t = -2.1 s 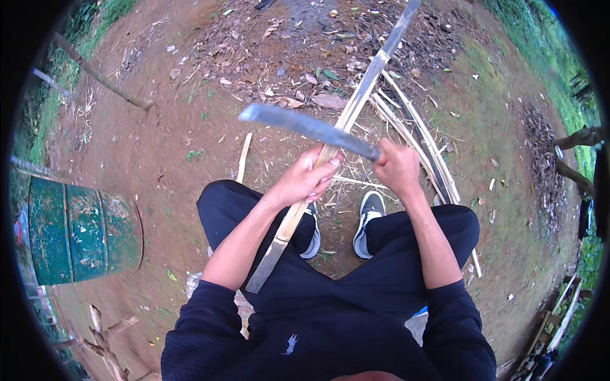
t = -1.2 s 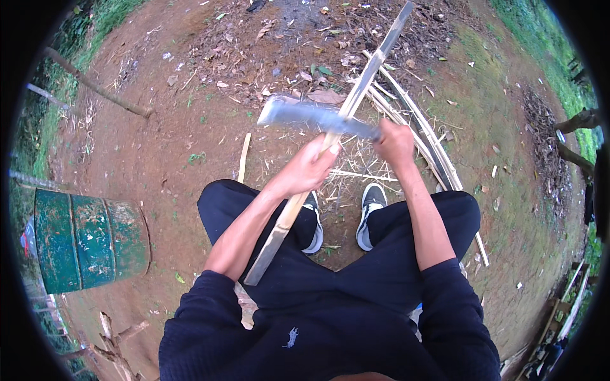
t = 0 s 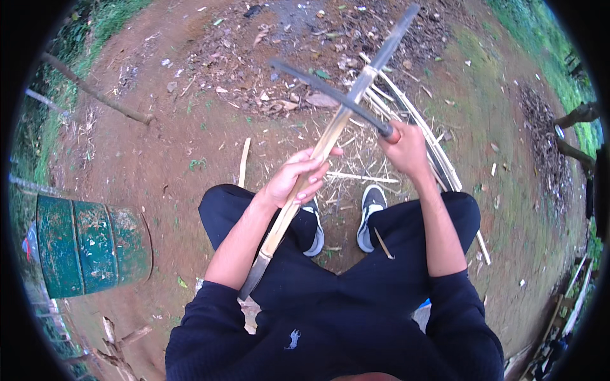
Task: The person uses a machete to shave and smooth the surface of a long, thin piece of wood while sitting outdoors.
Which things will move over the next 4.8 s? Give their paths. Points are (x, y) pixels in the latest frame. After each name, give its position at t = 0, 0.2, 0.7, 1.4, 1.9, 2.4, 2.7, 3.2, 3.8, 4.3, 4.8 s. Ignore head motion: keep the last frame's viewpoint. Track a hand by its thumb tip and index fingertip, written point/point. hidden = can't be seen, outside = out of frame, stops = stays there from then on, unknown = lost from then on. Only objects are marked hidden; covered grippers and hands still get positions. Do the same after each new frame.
machete: (345, 101) (402, 110) (459, 226) (447, 130) (303, 141) (313, 139) (305, 141) (308, 142) (325, 130) (411, 78) (310, 136)
long thin bamboo strip with dark ends: (323, 148) (308, 155) (287, 148) (299, 146) (314, 149) (327, 155) (322, 154) (330, 149) (330, 154) (320, 146) (321, 151)
left hand: (320, 158)/(335, 151) (317, 160)/(325, 155) (299, 149)/(306, 141) (307, 150)/(316, 147) (320, 168)/(326, 163) (332, 166)/(331, 172) (329, 164)/(331, 168) (334, 168)/(336, 169) (333, 168)/(329, 171) (320, 154)/(331, 156) (322, 164)/(334, 164)
right hand: (384, 134)/(393, 138) (398, 152)/(416, 163) (499, 220)/(500, 219) (480, 155)/(484, 159) (358, 157)/(362, 156) (363, 157)/(367, 154) (356, 156)/(360, 154) (365, 154)/(369, 152) (374, 143)/(376, 139) (408, 118)/(410, 125) (365, 154)/(370, 151)

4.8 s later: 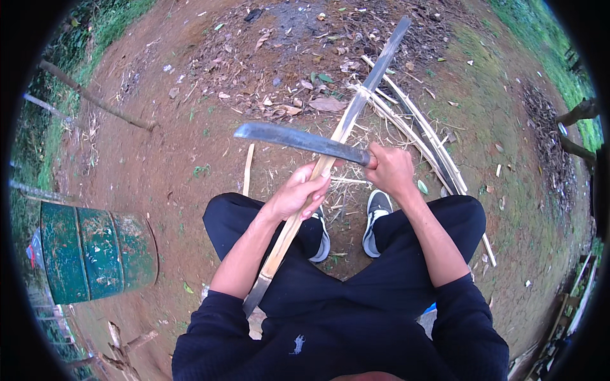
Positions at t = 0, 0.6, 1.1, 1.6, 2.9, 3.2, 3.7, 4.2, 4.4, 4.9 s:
machete: (315, 144) (321, 151) (335, 129) (325, 129) (332, 121) (319, 138) (303, 160) (306, 157) (332, 121) (308, 148)
long thin bamboo strip with dark ends: (326, 160) (329, 157) (326, 161) (332, 161) (325, 163) (321, 164) (324, 168) (324, 170) (330, 172) (326, 170)
left hand: (327, 173)/(339, 173) (334, 168)/(340, 171) (331, 167)/(338, 167) (336, 174)/(343, 175) (321, 163)/(342, 164) (317, 162)/(335, 170) (333, 176)/(339, 182) stops
right hand: (371, 161)/(376, 158) (373, 154)/(376, 149) (377, 142)/(382, 147) (378, 145)/(381, 142) (382, 152)/(385, 149) (378, 157)/(381, 155) (366, 169)/(369, 165) (366, 159)/(370, 158) (378, 146)/(381, 147) (366, 156)/(368, 159)

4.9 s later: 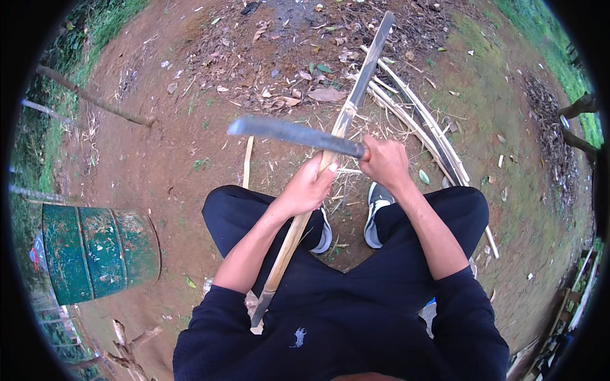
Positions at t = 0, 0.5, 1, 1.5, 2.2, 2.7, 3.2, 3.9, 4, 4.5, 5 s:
machete: (309, 137) (335, 106) (334, 103) (314, 139) (306, 153) (313, 156) (380, 91) (393, 73) (417, 73) (309, 148) (425, 74)
long thin bamboo strip with dark ends: (327, 158) (328, 159) (328, 157) (324, 156) (320, 153) (321, 155) (317, 148) (312, 157) (315, 154) (321, 154) (325, 168)
left hand: (337, 167)/(336, 170) (334, 163)/(327, 164) (338, 162)/(340, 164) (334, 161)/(336, 163) (330, 166)/(332, 161) (334, 182)/(330, 157) (328, 154)/(331, 155) (333, 171)/(322, 166) (335, 168)/(324, 165) (335, 164)/(336, 166) (338, 172)/(336, 173)
right hand: (368, 144)/(371, 148) (379, 132)/(383, 134) (380, 136)/(385, 138) (372, 146)/(376, 142) (366, 159)/(369, 155) (370, 152)/(373, 147) (398, 127)/(404, 132) (412, 117)/(416, 119) (423, 112)/(427, 116) (371, 155)/(373, 149) (428, 107)/(427, 110)

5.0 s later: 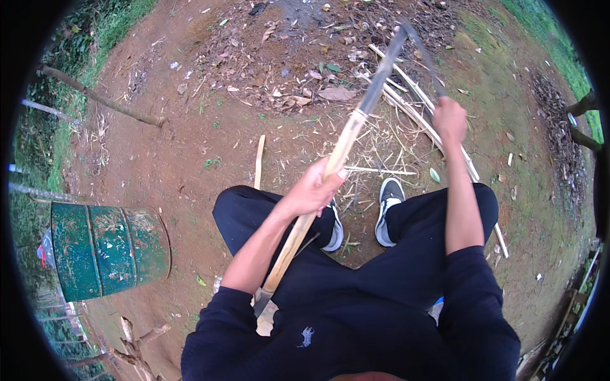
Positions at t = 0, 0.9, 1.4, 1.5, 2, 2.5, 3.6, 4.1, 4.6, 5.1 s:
machete: (431, 71) (428, 75) (347, 105) (325, 130) (452, 75) (349, 105) (310, 142) (412, 76) (307, 136) (336, 113)
long thin bamboo strip with dark ends: (334, 166) (330, 162) (328, 149) (330, 152) (332, 153) (329, 161) (335, 163) (329, 164) stops
left hand: (347, 170)/(345, 171) (340, 166)/(341, 166) (333, 153)/(343, 152) (334, 154)/(344, 154) (327, 148)/(344, 167) (332, 142)/(355, 148) (345, 157)/(351, 170) (343, 154)/(350, 162) (343, 158)/(350, 168) (343, 160)/(347, 166)
right hand: (434, 105)/(434, 107) (428, 111)/(429, 112) (393, 138)/(396, 138) (385, 146)/(388, 143) (438, 111)/(440, 122) (398, 137)/(405, 140) (374, 156)/(376, 149) (427, 115)/(428, 119) (369, 150)/(372, 145) (392, 133)/(394, 130)

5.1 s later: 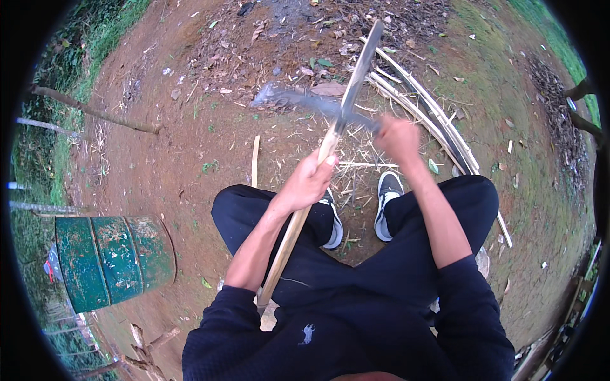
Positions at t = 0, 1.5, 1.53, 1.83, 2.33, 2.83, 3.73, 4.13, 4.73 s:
machete: (329, 109) (416, 67) (431, 64) (382, 89) (299, 134) (300, 129) (415, 55) (305, 127) (418, 65)
long thin bamboo strip with dark ends: (323, 159) (309, 161) (308, 159) (307, 154) (322, 160) (322, 158) (308, 158) (321, 158) (315, 162)
left hand: (335, 158)/(340, 164) (321, 150)/(331, 155) (319, 147)/(329, 152) (315, 140)/(329, 145) (332, 154)/(341, 162) (334, 153)/(343, 162) (320, 144)/(333, 149) (331, 151)/(340, 159) (326, 155)/(334, 160)
right hand: (387, 126)/(389, 123) (418, 106)/(420, 109) (427, 104)/(430, 109) (394, 115)/(395, 122) (362, 146)/(366, 144) (364, 144)/(367, 143) (418, 106)/(416, 106) (366, 144)/(370, 140) (422, 106)/(423, 109)

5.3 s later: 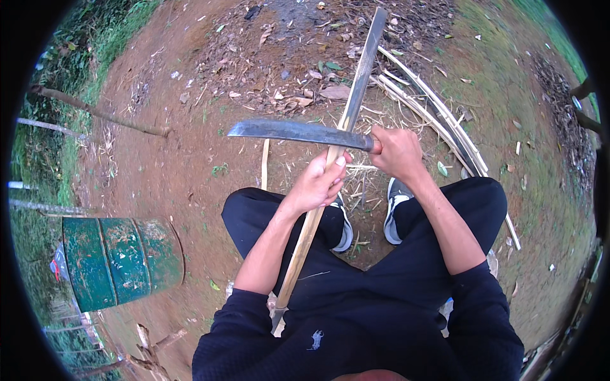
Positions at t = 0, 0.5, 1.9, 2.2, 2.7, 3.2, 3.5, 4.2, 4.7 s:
machete: (313, 134) (423, 67) (329, 124) (466, 70) (325, 115) (316, 144) (459, 70) (316, 140) (427, 70)
long thin bamboo strip with dark ends: (330, 166) (331, 172) (325, 164) (317, 166) (322, 158) (329, 165) (327, 161) (332, 163) (327, 167)
left hand: (343, 158)/(350, 163) (347, 168)/(352, 171) (346, 145)/(352, 151) (331, 156)/(337, 161) (331, 149)/(344, 154) (340, 159)/(347, 168) (338, 158)/(349, 162) (341, 157)/(350, 168) (339, 165)/(345, 174)
right hand: (376, 144)/(378, 140) (427, 107)/(429, 107) (378, 133)/(381, 127) (441, 105)/(441, 105) (383, 134)/(389, 131) (375, 148)/(377, 142) (440, 99)/(441, 108) (377, 150)/(382, 144) (435, 109)/(436, 110)

